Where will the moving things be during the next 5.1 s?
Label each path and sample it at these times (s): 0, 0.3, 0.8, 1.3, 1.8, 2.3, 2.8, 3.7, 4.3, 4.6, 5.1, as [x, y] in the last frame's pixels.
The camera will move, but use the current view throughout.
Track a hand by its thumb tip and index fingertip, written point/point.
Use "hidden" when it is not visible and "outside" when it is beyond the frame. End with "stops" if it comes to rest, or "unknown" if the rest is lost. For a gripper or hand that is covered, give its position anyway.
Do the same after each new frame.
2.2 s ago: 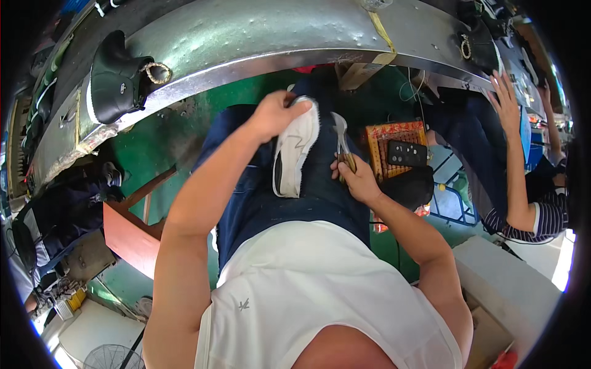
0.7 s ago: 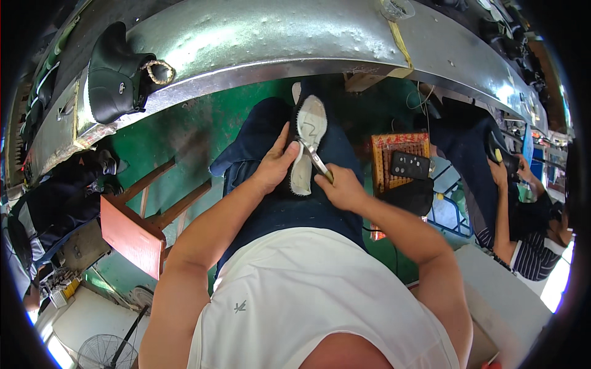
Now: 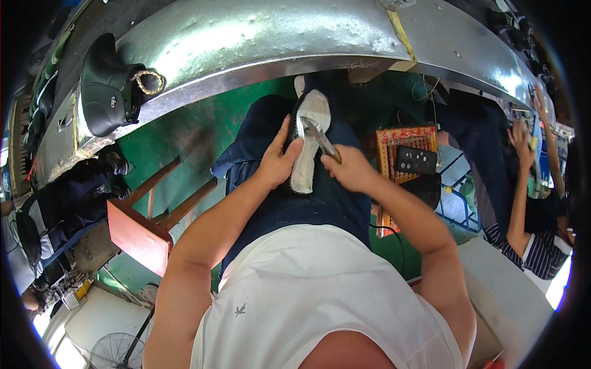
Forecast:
metal lasting pliers: [320, 139] [333, 143] [344, 151] [334, 120] [323, 152] [348, 157] [346, 151] [343, 149] [347, 148] stops
black ankle boot with white insole: [307, 140] [310, 141] [311, 144] [315, 145] [312, 147] [309, 141] outside outside stops
black ankle boot with white insole: [109, 89] [109, 89] [109, 89] [109, 89] [109, 89] [109, 89] [109, 89] [102, 93] [117, 59] [125, 66] [221, 100]
left hand: [302, 141]/[291, 119] [304, 145]/[291, 119] [305, 144]/[309, 117] [308, 148]/[305, 119] [305, 174]/[290, 135] [310, 138]/[294, 118] outside [96, 55]/[73, 60] [172, 72]/[168, 51] [153, 82]/[119, 79] [254, 165]/[209, 115]
right hand: [323, 164]/[330, 166] [335, 156]/[332, 166] [342, 160]/[339, 172] [332, 128]/[338, 146] [329, 165]/[339, 166] [345, 171]/[344, 178] [352, 156]/[342, 170] [350, 152]/[338, 168] [353, 152]/[341, 167] stops

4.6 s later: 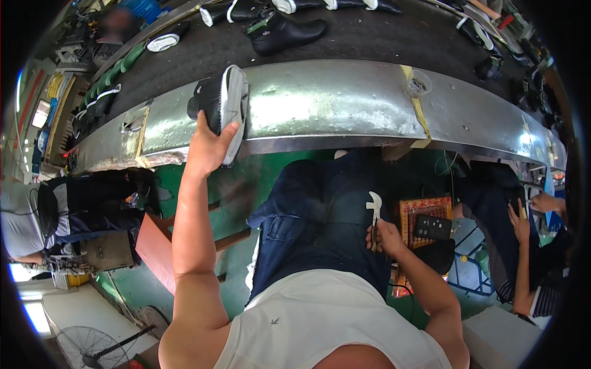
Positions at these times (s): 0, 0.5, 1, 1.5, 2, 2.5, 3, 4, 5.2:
metal lasting pliers: [376, 215] [375, 213] [396, 191] [358, 188] [369, 199] [343, 212] [344, 205] [350, 230] [345, 222]
black ankle boot with white insole: [222, 109] [290, 158] [333, 211] [331, 214] [323, 215] [322, 217] [324, 216] [330, 215] [330, 210]
left hand: [232, 129]/[201, 116] [304, 210]/[275, 167] [298, 213]/[293, 197] [335, 214]/[323, 172] [325, 191]/[327, 171] [319, 188]/[320, 172] [325, 186]/[327, 173] [317, 222]/[324, 196] [309, 198]/[315, 197]
right hand: [380, 218]/[369, 231] [380, 216]/[369, 229] [389, 206]/[381, 205] [345, 217]/[349, 201] [359, 225]/[358, 214] [345, 228]/[338, 228] [345, 223]/[348, 221] [361, 251]/[361, 241] [356, 242]/[356, 230]

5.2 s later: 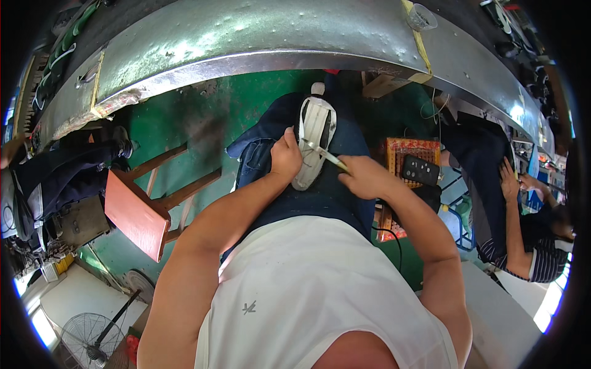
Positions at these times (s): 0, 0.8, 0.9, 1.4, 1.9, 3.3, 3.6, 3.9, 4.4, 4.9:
metal lasting pliers: [329, 157] [339, 123] [334, 126] [359, 150] [372, 153] [351, 159] [350, 163] [353, 171] [358, 153] [367, 151]
black ankle boot with white insole: [312, 143] [318, 144] [319, 145] [320, 138] [314, 137] [331, 154] [328, 145] [332, 150] [334, 148] [331, 138]
left hand: [287, 129]/[294, 129] [319, 149]/[319, 123] [317, 161]/[317, 134] [304, 174]/[298, 132] [349, 85]/[332, 85] [313, 147]/[311, 135] [322, 165]/[314, 128] [325, 169]/[322, 124] [328, 160]/[318, 122] [325, 142]/[335, 117]
right hand: [342, 180]/[341, 167] [342, 139]/[348, 141] [341, 138]/[350, 142] [354, 166]/[351, 166] [363, 168]/[360, 162] [375, 179]/[381, 172] [368, 165]/[361, 154] [371, 179]/[364, 161] [366, 176]/[362, 173] [368, 159]/[362, 168]

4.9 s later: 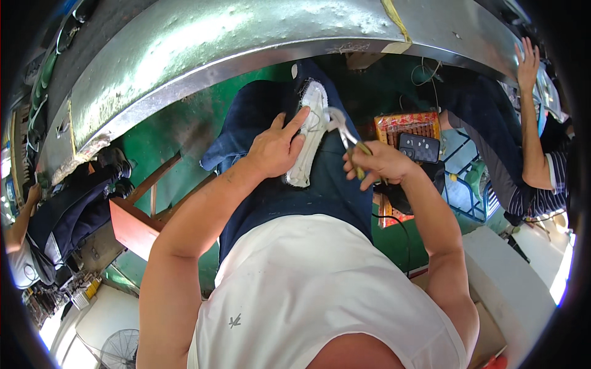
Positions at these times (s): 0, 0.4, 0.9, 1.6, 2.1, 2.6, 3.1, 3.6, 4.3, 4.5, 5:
metal lasting pliers: [348, 139] [325, 108] [337, 135] [318, 163] [342, 172] [323, 167] [349, 144] [348, 141] [340, 119] [344, 130] [345, 134]
black ankle boot with white insole: [306, 133] [308, 135] [306, 135] [302, 132] [310, 137] [307, 137] [304, 136] [188, 21] outside stops
left hand: [300, 138]/[306, 108] [304, 140]/[306, 109] [306, 143]/[286, 102] [302, 136]/[286, 101] [304, 158]/[281, 121] [308, 174]/[279, 121] [313, 119]/[292, 107] outside outside outside unknown
right hand: [349, 150]/[346, 159] [332, 117]/[339, 134] [339, 157]/[348, 157] [334, 177]/[337, 164] [353, 192]/[356, 191] [331, 177]/[340, 169] [352, 155]/[345, 163] [353, 150]/[343, 160] [349, 124]/[338, 139] [347, 115]/[335, 130] [340, 111]/[332, 123]

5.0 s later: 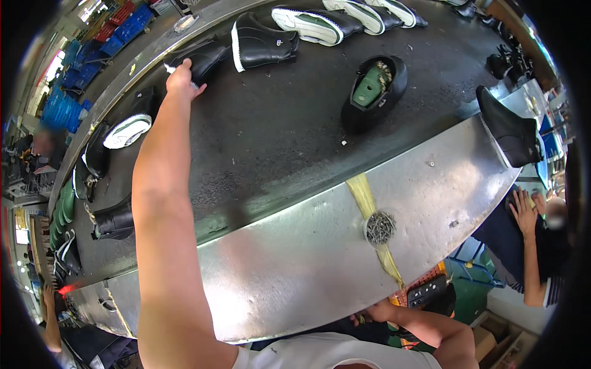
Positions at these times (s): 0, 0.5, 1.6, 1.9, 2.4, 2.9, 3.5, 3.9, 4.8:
metal lasting pliers: [360, 318] [349, 309] [364, 320] [348, 330] [339, 350] [345, 343] [324, 324] [354, 321] [332, 324]
black ankle boot with white insole: [199, 58] [31, 132] [318, 322] [313, 323] [312, 339] [314, 337] [313, 331] [315, 352] [326, 346]
left hand: [184, 60]/[186, 68] [36, 216]/[55, 170] [323, 316]/[302, 297] [311, 307]/[307, 289] [301, 330]/[299, 310] [306, 328]/[304, 308] [302, 318]/[299, 303] [305, 351]/[295, 338] [329, 368]/[315, 356]
right hand: [354, 301]/[349, 309] [356, 311]/[352, 322] [363, 331]/[359, 329] [352, 348]/[349, 340] [344, 358]/[334, 358] [353, 356]/[348, 352] [330, 336]/[336, 331] [343, 341]/[341, 330] [329, 336]/[322, 330]

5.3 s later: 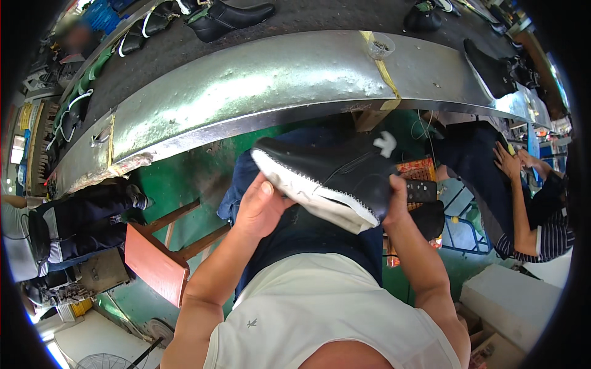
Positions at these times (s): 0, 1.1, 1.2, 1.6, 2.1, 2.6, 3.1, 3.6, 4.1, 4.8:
metal lasting pliers: [386, 149] [336, 198] [342, 199] [345, 195] [329, 194] [341, 181] [349, 159] [330, 158] [333, 180] [366, 196]
black ankle boot with white insole: [325, 180] [322, 192] [323, 190] [331, 192] [318, 183] [324, 181] stops
left hand: [267, 181]/[277, 156] [307, 194]/[304, 195] [308, 197]/[304, 197] [314, 199]/[313, 198] [306, 177]/[305, 165] [320, 180]/[305, 158] [321, 181]/[326, 160] [323, 184]/[302, 161] [324, 197]/[303, 167] [330, 146]/[330, 154]
right hand: [388, 176]/[364, 169] [344, 218]/[345, 219] [351, 222]/[352, 220] [364, 212]/[373, 210] [331, 210]/[340, 211] [339, 193]/[346, 199] [346, 171]/[352, 186] [336, 164]/[345, 180] [339, 190]/[348, 194] [368, 192]/[357, 206]

